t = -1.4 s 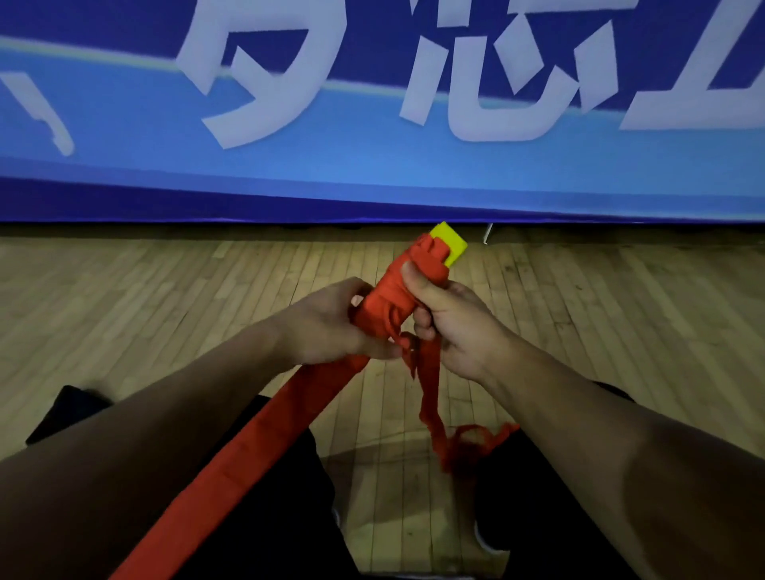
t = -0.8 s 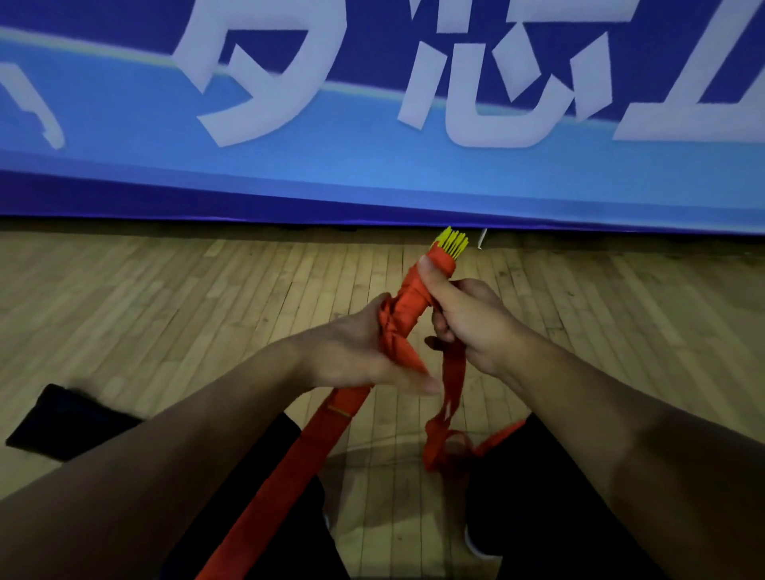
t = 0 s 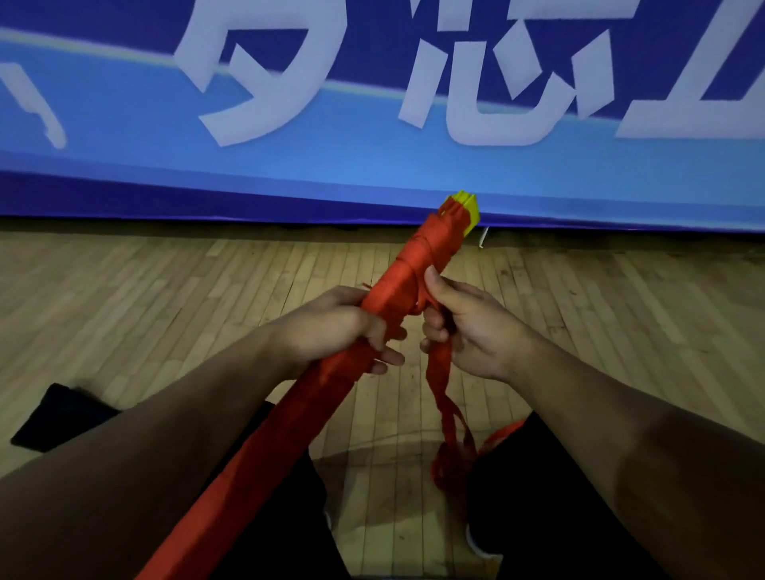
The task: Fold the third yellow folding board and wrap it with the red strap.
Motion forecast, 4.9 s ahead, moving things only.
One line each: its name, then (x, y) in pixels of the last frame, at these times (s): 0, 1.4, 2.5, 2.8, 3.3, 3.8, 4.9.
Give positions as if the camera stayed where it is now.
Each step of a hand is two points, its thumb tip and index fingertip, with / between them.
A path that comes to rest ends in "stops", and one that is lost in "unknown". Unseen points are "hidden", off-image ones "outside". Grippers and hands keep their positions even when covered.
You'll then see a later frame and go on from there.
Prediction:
yellow folding board with red strap: (347, 359) (338, 338) (352, 345) (375, 343) (364, 348) (359, 340) (365, 318)
left hand: (385, 343)/(404, 315) (379, 342)/(375, 311) (385, 359)/(383, 314) (408, 374)/(385, 307) (389, 372)/(371, 315) (368, 362)/(362, 316) (377, 340)/(376, 298)
right hand: (422, 271)/(414, 293) (409, 269)/(409, 291) (406, 279)/(403, 300) (404, 273)/(410, 300) (393, 269)/(399, 308) (388, 271)/(394, 299) (392, 270)/(395, 295)

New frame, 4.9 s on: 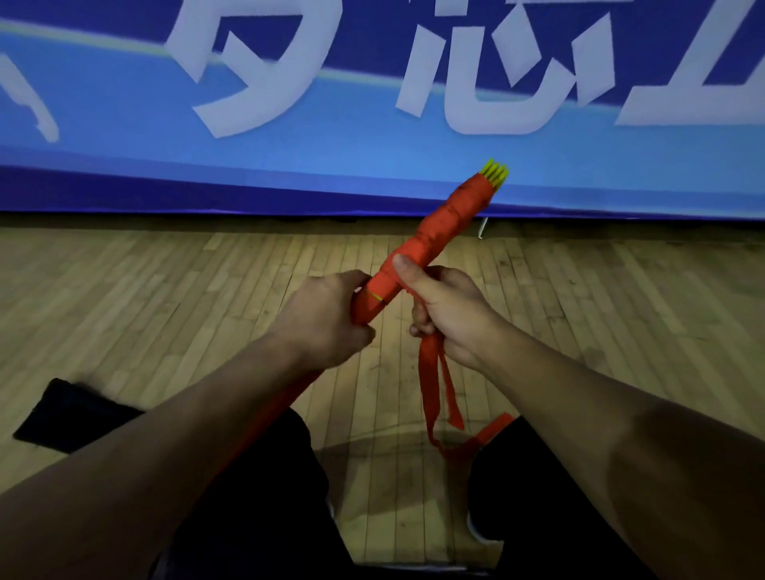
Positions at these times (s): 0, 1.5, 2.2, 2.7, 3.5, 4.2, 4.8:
yellow folding board with red strap: (365, 307) (338, 308) (379, 311) (381, 321) (370, 313) (372, 304) (374, 287)
left hand: (377, 329)/(375, 288) (365, 326)/(351, 254) (401, 347)/(388, 278) (397, 375)/(377, 303) (386, 325)/(382, 260) (391, 336)/(398, 299) (397, 329)/(393, 300)
right hand: (392, 259)/(395, 285) (385, 268)/(390, 300) (406, 285)/(398, 292) (393, 289)/(392, 303) (402, 296)/(399, 301) (401, 286)/(390, 294) (387, 274)/(378, 295)

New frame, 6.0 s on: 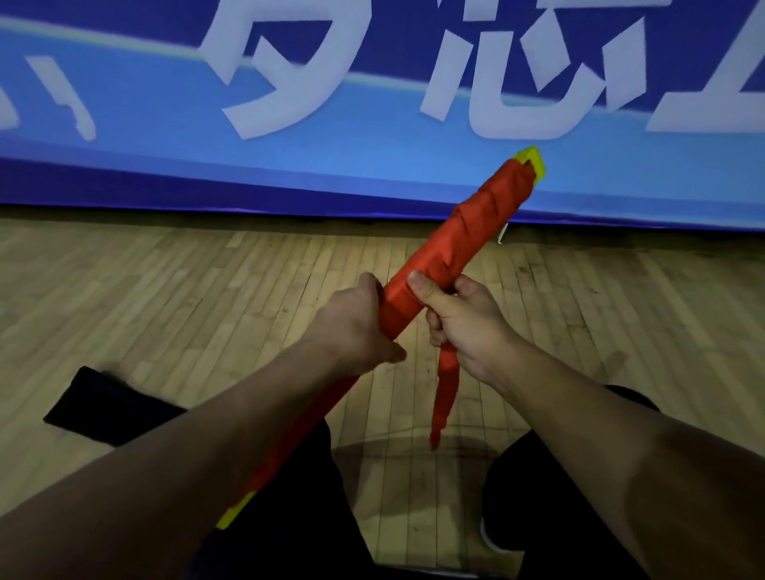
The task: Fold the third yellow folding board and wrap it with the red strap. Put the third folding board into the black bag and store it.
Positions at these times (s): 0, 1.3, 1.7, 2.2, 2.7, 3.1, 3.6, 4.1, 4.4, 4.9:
yellow folding board with red strap: (404, 295) (405, 295) (408, 302) (409, 303) (413, 311) (444, 318) (392, 294) (378, 323) (360, 324) (230, 347)
left hand: (409, 353)/(388, 294) (406, 338)/(417, 318) (404, 359)/(406, 337) (410, 365)/(402, 327) (432, 357)/(433, 346) (397, 330)/(431, 247) (380, 313)/(378, 282) (400, 358)/(372, 305) (363, 355)/(353, 307) (250, 368)/(227, 344)
right hand: (411, 275)/(417, 286) (425, 278)/(416, 299) (418, 276)/(425, 298) (417, 279)/(420, 312) (419, 280)/(416, 321) (416, 262)/(416, 306) (428, 291)/(399, 297) (420, 317)/(399, 317) (359, 262)/(367, 318) (215, 307)/(233, 318)

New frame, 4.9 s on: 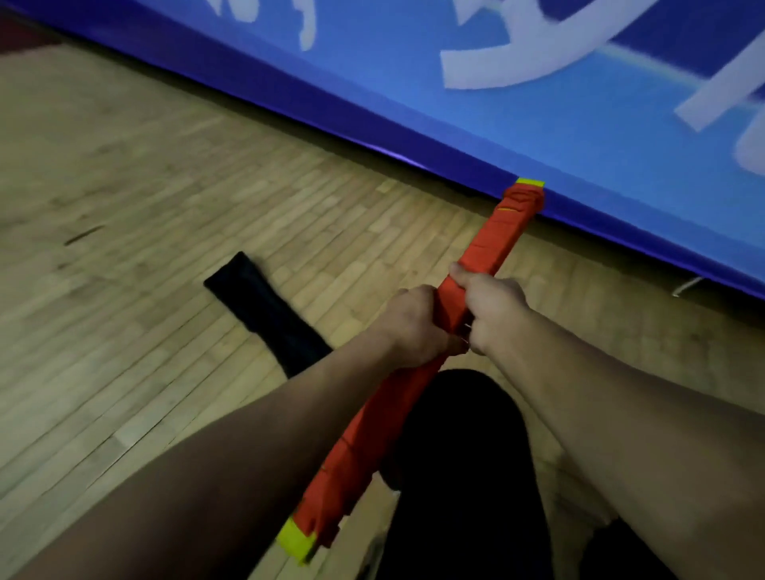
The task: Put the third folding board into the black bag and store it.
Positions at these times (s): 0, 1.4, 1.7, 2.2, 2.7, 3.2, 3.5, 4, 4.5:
yellow folding board with red strap: (445, 311) (359, 360) (393, 308) (523, 265) (582, 353) (575, 361) (569, 362) (590, 343) (631, 337)
black drawstring bag: (277, 325) (304, 315) (340, 293) (479, 258) (542, 339) (533, 337) (533, 334) (511, 366) (486, 361)
left hand: (471, 345)/(441, 306) (343, 331)/(348, 327) (376, 288)/(372, 293) (468, 246)/(481, 235) (541, 303)/(549, 310) (509, 290)/(517, 285) (533, 307)/(533, 298) (495, 356)/(515, 343) (475, 381)/(484, 376)
right hand: (442, 264)/(452, 282) (351, 330)/(350, 336) (386, 271)/(388, 274) (508, 244)/(511, 242) (576, 317)/(564, 316) (580, 320)/(576, 324) (571, 319)/(566, 321) (602, 308)/(597, 314) (654, 314)/(650, 320)

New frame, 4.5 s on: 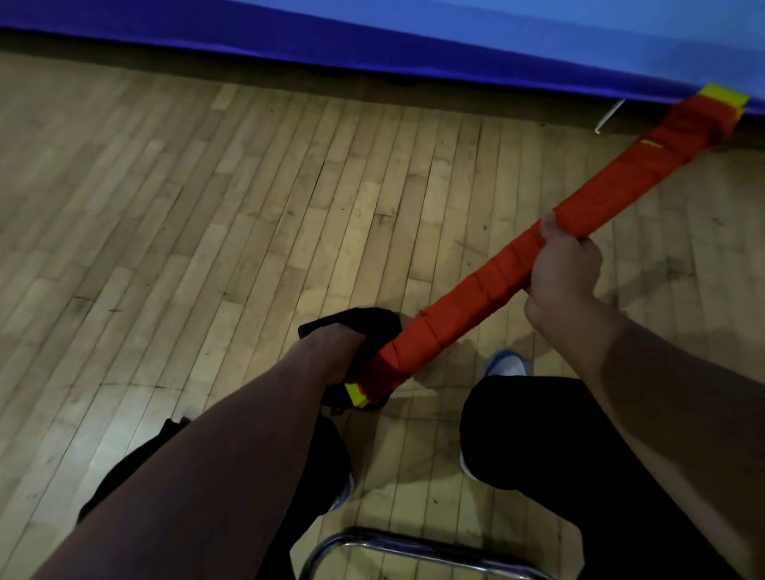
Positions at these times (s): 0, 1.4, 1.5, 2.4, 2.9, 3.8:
yellow folding board with red strap: (526, 254) (423, 227) (409, 216) hidden hidden hidden
black drawstring bag: (365, 332) (401, 294) (395, 291) outside (128, 483) (37, 254)
other filled black bags: (137, 460) (137, 460) (137, 460) (137, 460) (137, 460) outside
left hand: (359, 363)/(372, 347) (390, 231)/(406, 190) (372, 199)/(385, 177) outside (132, 543)/(97, 501) (26, 297)/(60, 282)
right hand: (549, 212)/(545, 222) (420, 285)/(409, 275) (424, 257)/(409, 249) outside (124, 511)/(184, 519) outside/(50, 254)

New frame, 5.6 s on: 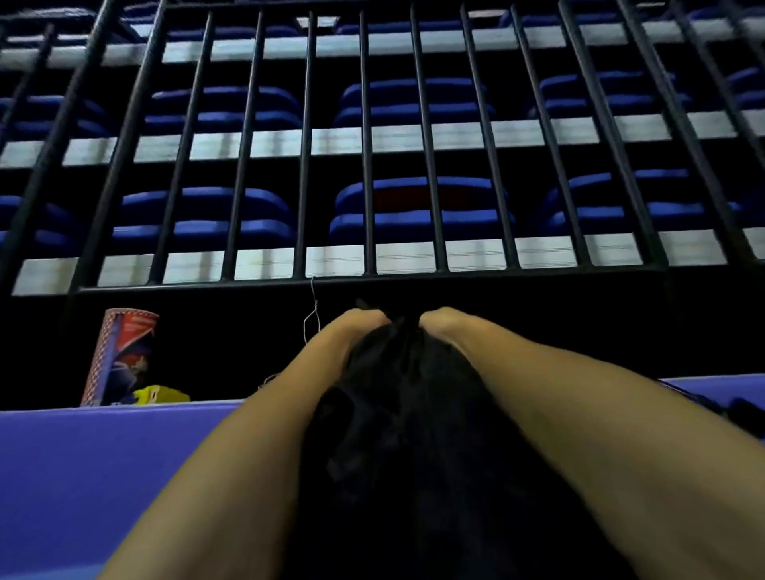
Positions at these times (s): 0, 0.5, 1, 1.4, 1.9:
black drawstring bag: hidden hidden (462, 425) (454, 479) (422, 448)
other filled black bags: hidden hidden (406, 505) (467, 549) (409, 532)

